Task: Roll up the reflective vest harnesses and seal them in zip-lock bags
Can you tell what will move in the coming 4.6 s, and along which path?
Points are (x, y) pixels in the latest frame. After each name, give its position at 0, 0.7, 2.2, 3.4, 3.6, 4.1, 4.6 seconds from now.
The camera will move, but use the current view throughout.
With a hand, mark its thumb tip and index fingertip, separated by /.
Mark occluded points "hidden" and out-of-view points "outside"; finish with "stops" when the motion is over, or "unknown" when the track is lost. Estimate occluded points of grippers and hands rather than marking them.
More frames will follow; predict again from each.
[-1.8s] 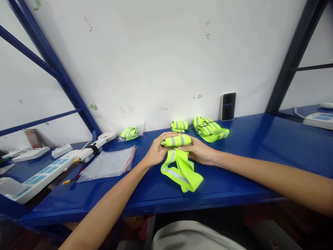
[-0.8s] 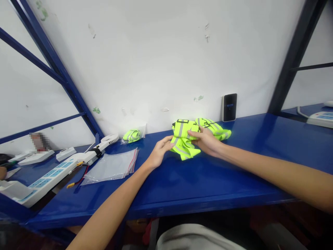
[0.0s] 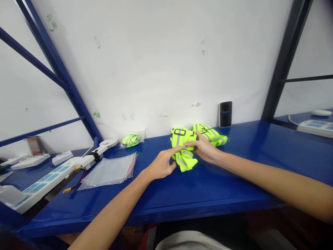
neon yellow reflective vest harness: (184, 146) (183, 155) (177, 152) (174, 152) (176, 153) (178, 149) (179, 148)
left hand: (175, 162)/(186, 147) (184, 164)/(183, 152) (177, 149)/(176, 143) (165, 141)/(167, 142) (166, 142)/(168, 145) (173, 145)/(172, 138) (175, 147)/(173, 140)
right hand: (184, 144)/(192, 130) (182, 148)/(180, 145) (180, 151)/(173, 142) (171, 157)/(167, 142) (174, 160)/(169, 144) (178, 151)/(175, 140) (178, 152)/(177, 138)

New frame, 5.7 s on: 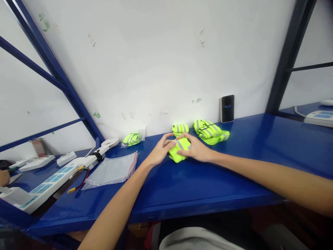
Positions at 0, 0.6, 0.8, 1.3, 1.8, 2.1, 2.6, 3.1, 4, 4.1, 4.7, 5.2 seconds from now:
neon yellow reflective vest harness: (179, 149) (177, 148) (177, 148) (178, 149) (180, 150) (179, 147) (178, 149) (186, 132) (182, 142) (182, 142) (182, 145) (184, 143)
clear zip-lock bag: (113, 169) (113, 169) (113, 169) (113, 169) (113, 169) (113, 169) (119, 167) (165, 148) (157, 146) (157, 146) (159, 149) (163, 146)
left hand: (177, 143)/(177, 136) (177, 144)/(175, 134) (175, 144)/(173, 133) (177, 145)/(173, 131) (181, 148)/(180, 134) (147, 159)/(151, 140) (139, 167)/(143, 144) (180, 154)/(174, 136) (184, 156)/(179, 128) (184, 156)/(179, 129) (186, 156)/(182, 132) (189, 154)/(189, 132)
right hand: (178, 152)/(177, 141) (176, 154)/(171, 134) (176, 155)/(171, 134) (176, 156)/(173, 137) (179, 156)/(174, 139) (177, 152)/(176, 137) (177, 153)/(175, 138) (184, 133)/(186, 124) (180, 144)/(180, 133) (180, 143)/(178, 133) (184, 136)/(179, 135) (187, 136)/(185, 131)

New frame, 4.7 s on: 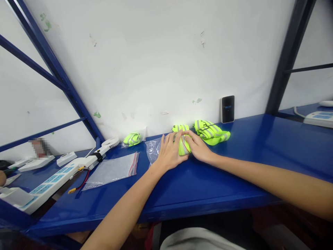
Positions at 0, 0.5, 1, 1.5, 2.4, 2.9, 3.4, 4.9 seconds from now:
neon yellow reflective vest harness: (183, 145) (185, 143) (176, 145) (167, 150) (176, 155) (177, 157) (182, 165) (189, 170)
clear zip-lock bag: (160, 149) (164, 146) (159, 147) (172, 149) (175, 154) (176, 154) (182, 162) (188, 169)
left hand: (187, 156)/(183, 132) (190, 154)/(190, 132) (181, 153)/(183, 134) (195, 160)/(195, 134) (164, 138)/(167, 145) (174, 143)/(173, 144) (174, 142)/(176, 142) (176, 146)/(176, 148)
right hand: (185, 136)/(180, 135) (189, 137)/(186, 131) (182, 148)/(180, 139) (183, 146)/(184, 152) (186, 141)/(185, 138) (182, 140)/(182, 139) (183, 149)/(181, 150) (193, 149)/(189, 147)

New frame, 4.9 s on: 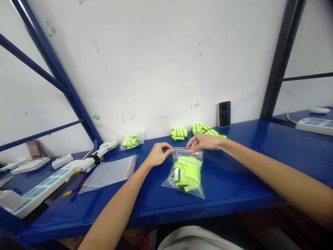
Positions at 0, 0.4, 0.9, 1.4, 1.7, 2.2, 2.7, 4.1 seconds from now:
left hand: (174, 149)/(174, 151) (173, 150)/(172, 152) (178, 148)/(178, 150) (180, 151)/(178, 152) (180, 151)/(180, 151) (180, 150)/(179, 151) (180, 149)/(181, 150) (168, 146)/(163, 151)
right hand: (191, 153)/(187, 150) (188, 151)/(187, 152) (183, 150)/(179, 149) (183, 151)/(182, 152) (184, 152)/(183, 152) (183, 151)/(182, 152) (183, 150)/(183, 152) (199, 150)/(209, 150)

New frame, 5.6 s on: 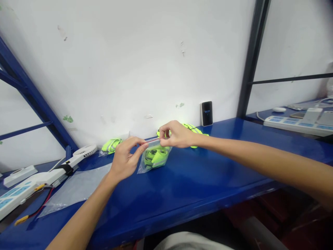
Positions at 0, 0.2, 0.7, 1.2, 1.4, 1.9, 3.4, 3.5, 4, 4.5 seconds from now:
neon yellow reflective vest harness: (156, 156) (156, 156) (127, 169) (134, 154) (133, 135) (139, 143) (136, 139) stops
clear zip-lock bag: (155, 154) (155, 154) (129, 162) (137, 149) (136, 134) (141, 142) (138, 139) stops
neon yellow reflective vest harness: (160, 133) (160, 133) (160, 133) (160, 133) (160, 133) (160, 133) (160, 166) (160, 167) (161, 163) (164, 161)
clear zip-lock bag: (81, 187) (81, 187) (81, 187) (81, 187) (81, 187) (81, 187) (93, 180) (92, 181) (106, 183) (111, 180)
left hand: (146, 145)/(146, 147) (144, 146)/(145, 147) (120, 139)/(120, 141) (123, 137)/(124, 130) (109, 135)/(112, 131) (112, 170)/(118, 166) (129, 151)/(127, 149) (128, 150)/(125, 149) (148, 160)/(150, 159) (157, 164)/(159, 143)
right hand: (163, 143)/(164, 144) (170, 142)/(173, 142) (176, 126)/(181, 130) (143, 146)/(143, 151) (141, 134)/(138, 140) (146, 144)/(144, 137) (168, 173)/(155, 159) (169, 173)/(155, 158) (168, 167)/(156, 144) (168, 143)/(163, 139)

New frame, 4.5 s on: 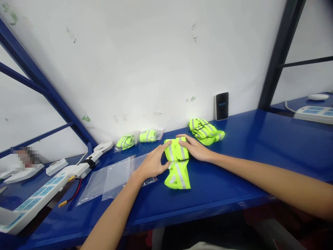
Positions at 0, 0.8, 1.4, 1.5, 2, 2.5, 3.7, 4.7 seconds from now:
neon yellow reflective vest harness: (177, 160) (182, 169) (189, 170) (188, 171) (199, 175) (198, 180) (193, 183) (193, 186)
left hand: (170, 161)/(171, 140) (170, 158)/(171, 150) unknown
right hand: (180, 141)/(175, 137) (182, 140)/(177, 145) (192, 154)/(179, 137) (193, 159)/(179, 138) (188, 138)/(184, 147) (189, 145)/(191, 150) (189, 151)/(182, 139) (187, 149)/(182, 146)

